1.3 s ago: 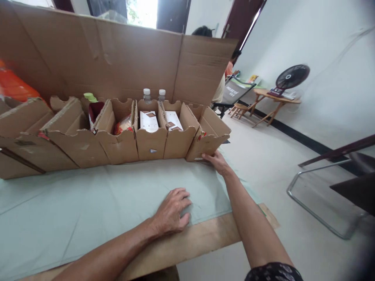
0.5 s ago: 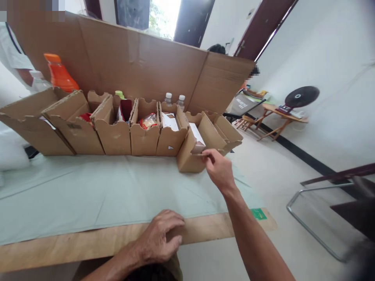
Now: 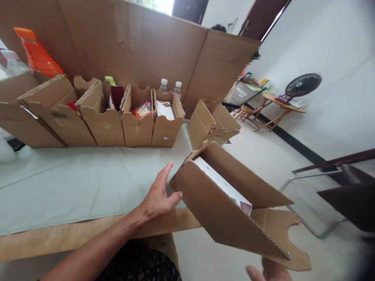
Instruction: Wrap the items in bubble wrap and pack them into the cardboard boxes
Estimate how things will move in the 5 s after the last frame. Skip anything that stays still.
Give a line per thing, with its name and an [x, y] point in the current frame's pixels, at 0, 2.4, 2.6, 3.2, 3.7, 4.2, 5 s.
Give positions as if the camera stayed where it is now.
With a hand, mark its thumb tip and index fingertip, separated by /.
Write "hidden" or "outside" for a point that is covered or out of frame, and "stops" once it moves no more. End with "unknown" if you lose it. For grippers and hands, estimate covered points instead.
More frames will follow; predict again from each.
cardboard box with a slim white carton inside: [234, 203] [162, 139] stops
bubble wrap strip: hidden [86, 187] [126, 192] [128, 196] [150, 193] [144, 192] [144, 191]
left hand: [178, 194]/[173, 164] [92, 207]/[100, 205] [119, 220]/[120, 220] [86, 207]/[87, 199] [104, 189]/[104, 176] [138, 213]/[140, 184] [116, 208]/[119, 184]

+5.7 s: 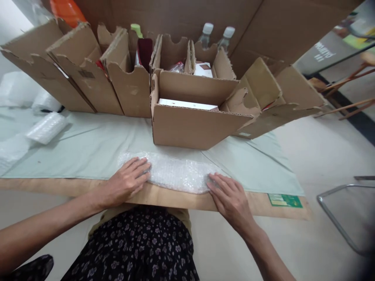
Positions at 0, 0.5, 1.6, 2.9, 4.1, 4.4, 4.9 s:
bubble wrap strip: [173, 173] [142, 166] [124, 151] [132, 154] [250, 121] [244, 101] [226, 110]
left hand: [141, 178]/[150, 176] [117, 162]/[133, 153] [120, 173]/[112, 153] [119, 160]/[118, 151] [148, 146]/[145, 133] [158, 149]/[157, 134] [156, 150]/[157, 134]
right hand: [213, 190]/[206, 186] [161, 206]/[148, 202] [132, 180]/[129, 178] [143, 168]/[136, 163] [264, 123]/[257, 114] [251, 102]/[252, 93] [231, 111]/[232, 114]

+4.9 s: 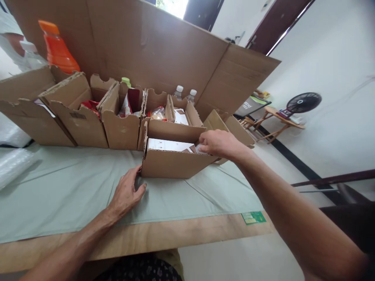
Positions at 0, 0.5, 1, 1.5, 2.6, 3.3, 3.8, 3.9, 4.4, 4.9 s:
cardboard box with a slim white carton inside: [176, 151] [176, 151] [149, 159] [162, 166] [227, 172] [216, 153] [206, 137] [208, 136] [207, 134] [209, 132]
cardboard box with a wide white carton inside: [185, 113] [185, 113] [185, 113] [185, 113] [185, 113] [185, 113] [185, 113] [185, 113] [185, 113] [182, 126]
bubble wrap strip: [199, 148] [201, 151] [191, 155] [204, 163] [235, 193] hidden hidden hidden hidden hidden
left hand: [142, 183]/[142, 166] [148, 178]/[136, 152] [128, 194]/[112, 157] [136, 213]/[120, 174] [210, 210]/[203, 176] [202, 198]/[192, 171] [201, 201]/[193, 173] [202, 201]/[194, 174] [201, 202]/[195, 175] [200, 201]/[197, 180]
right hand: [202, 148]/[203, 150] [227, 157]/[228, 146] [186, 192]/[189, 162] [197, 205]/[201, 176] [220, 205]/[224, 200] [207, 173]/[215, 172] [203, 156]/[207, 161] [204, 156]/[206, 163] [203, 155]/[202, 162] [191, 138]/[191, 127]

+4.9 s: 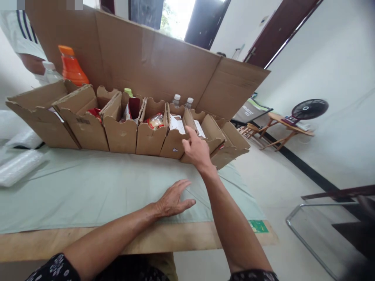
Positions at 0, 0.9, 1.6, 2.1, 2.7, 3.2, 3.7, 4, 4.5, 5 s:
cardboard box with a wide white carton inside: [178, 131] [213, 208] [163, 154] [155, 158] stops
bubble wrap strip: [21, 167] [21, 167] [21, 167] [21, 167] [102, 180] [150, 217] [161, 222] [168, 239] [151, 199] [144, 195]
left hand: [195, 204]/[193, 184] [168, 214]/[166, 186] [134, 171]/[133, 155] [50, 179]/[50, 167] [72, 189]/[80, 185] [124, 225]/[136, 228] [110, 256]/[114, 220] [123, 273]/[128, 234] [87, 213]/[86, 208] [118, 206]/[124, 182]
right hand: [186, 141]/[186, 131] [228, 261]/[232, 240] [170, 193]/[177, 179] unknown

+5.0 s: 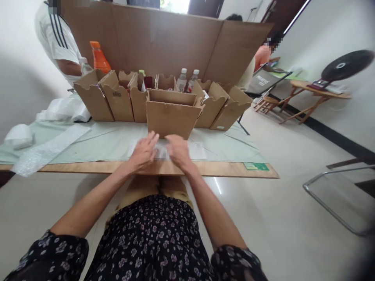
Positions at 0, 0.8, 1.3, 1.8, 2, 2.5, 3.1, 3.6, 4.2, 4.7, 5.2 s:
bubble wrap strip: [167, 150] [166, 150] [168, 149] [161, 154] [148, 153] [140, 156] [139, 151] [138, 151] stops
left hand: [153, 150]/[153, 136] [158, 153]/[158, 143] [133, 144]/[128, 142] [125, 140]/[124, 135] [129, 122]/[125, 114] [120, 176]/[134, 163] [131, 168]/[130, 156] [136, 178]/[135, 168] [131, 164]/[132, 157] [133, 170]/[136, 164] [134, 164]/[134, 158]
right hand: [174, 145]/[172, 138] [164, 152]/[162, 144] [207, 150]/[210, 146] [191, 159]/[192, 156] [169, 173]/[171, 162] [159, 181]/[149, 173] [155, 163]/[155, 153] [151, 168]/[145, 169] [153, 164]/[150, 154] [149, 163]/[143, 161] [150, 165]/[142, 162]

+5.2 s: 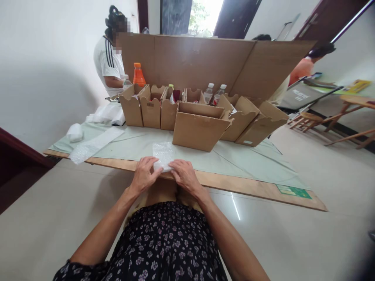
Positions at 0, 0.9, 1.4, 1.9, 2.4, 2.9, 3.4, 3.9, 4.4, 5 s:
cardboard box with a wide white carton inside: [200, 127] [200, 127] [200, 127] [200, 127] [200, 127] [200, 127] [204, 122] [203, 122] [198, 130] [201, 142]
bubble wrap strip: [163, 157] [163, 158] [165, 154] [176, 185] [188, 180] [235, 112] [223, 121] [222, 122] [222, 122] [232, 138]
left hand: [159, 166]/[159, 160] [156, 157]/[156, 154] [158, 165]/[159, 159] [175, 187]/[178, 179] [186, 177]/[187, 176] [190, 122]/[191, 110] [189, 126]/[193, 113] [188, 128]/[188, 110] [187, 132]/[179, 123] [189, 141]/[179, 131]
right hand: [172, 169]/[166, 165] [169, 161]/[168, 151] [167, 159]/[164, 155] [178, 184]/[173, 167] [197, 175]/[194, 174] [238, 106]/[239, 108] [223, 120]/[219, 121] [224, 116]/[221, 115] [215, 141]/[216, 135] [223, 151]/[226, 143]

